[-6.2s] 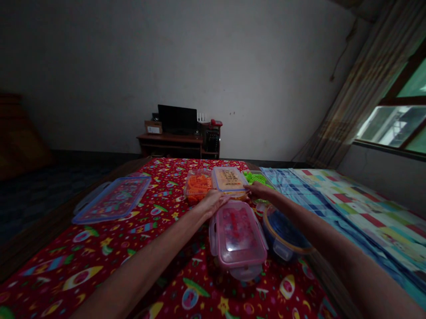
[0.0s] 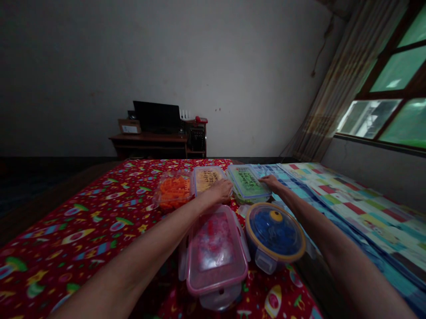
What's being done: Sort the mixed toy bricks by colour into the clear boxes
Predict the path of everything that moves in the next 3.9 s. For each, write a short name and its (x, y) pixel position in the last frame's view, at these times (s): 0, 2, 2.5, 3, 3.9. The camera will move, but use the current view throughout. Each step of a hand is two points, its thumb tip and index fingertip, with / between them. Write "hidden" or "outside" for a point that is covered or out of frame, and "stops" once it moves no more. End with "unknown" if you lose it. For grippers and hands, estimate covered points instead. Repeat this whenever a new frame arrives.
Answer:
right hand: (258, 181)/(258, 183) (255, 180)/(257, 184) (239, 194)/(234, 188) (257, 182)/(254, 177) (285, 266)/(284, 255)

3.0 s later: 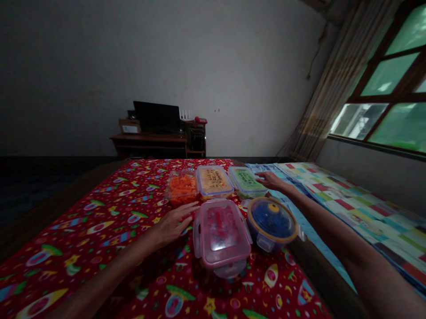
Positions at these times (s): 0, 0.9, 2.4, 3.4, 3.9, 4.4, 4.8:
left hand: (192, 217)/(200, 208) (213, 270)/(200, 226) (153, 191)/(159, 187) (163, 196)/(171, 191) (167, 228)/(173, 224) (174, 256)/(184, 257) (174, 258)/(184, 258)
right hand: (256, 180)/(253, 176) (281, 250)/(280, 242) (270, 272)/(263, 256) (223, 288)/(209, 275) outside (213, 299)/(199, 298) outside

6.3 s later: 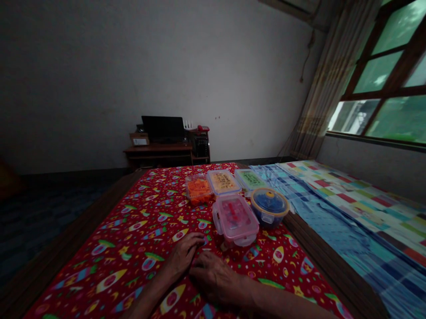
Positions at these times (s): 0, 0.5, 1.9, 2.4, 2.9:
clear rectangular lid with blue rim: (250, 179) (250, 179) (251, 179) (249, 168) (248, 157)
left hand: (196, 244)/(206, 245) (196, 245)/(206, 246) (196, 247)/(206, 244) (197, 245)/(207, 245) (196, 201)/(199, 198)
right hand: (197, 282)/(191, 282) (194, 286)/(188, 280) (264, 177)/(269, 181) unknown

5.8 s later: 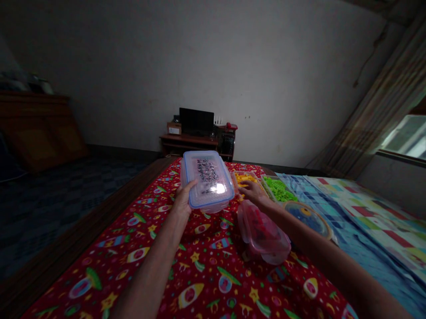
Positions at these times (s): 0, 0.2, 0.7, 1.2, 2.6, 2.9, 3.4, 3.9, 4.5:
round clear lid with yellow rim: (308, 221) (308, 221) (308, 221) (306, 221) (275, 218) (266, 220) (263, 221) (193, 176) (153, 188)
pink rectangular lid: (264, 230) (264, 230) (264, 230) (264, 230) (260, 226) (261, 228) (256, 235) (185, 184) (149, 193)
clear rectangular lid with blue rim: (207, 177) (186, 170) (149, 182) (155, 189) (160, 191) (160, 191) (160, 191) (160, 191) hidden
clear rectangular lid with blue rim: (206, 183) (180, 173) (145, 188) (153, 196) (158, 197) (158, 197) (158, 197) (158, 197) hidden
left hand: (199, 182)/(197, 176) (180, 175)/(175, 167) (159, 191)/(165, 182) (178, 192)/(176, 186) (257, 213)/(253, 210) (250, 216)/(250, 213) (245, 213)/(243, 205) (180, 179)/(170, 167) (173, 192)/(175, 183)
right hand: (238, 189)/(238, 188) (251, 197)/(248, 194) (306, 208)/(301, 201) (315, 215)/(315, 218) (291, 209)/(286, 215) (283, 210)/(279, 217) (277, 205)/(272, 207) (271, 206)/(266, 205) (265, 218)/(258, 216)

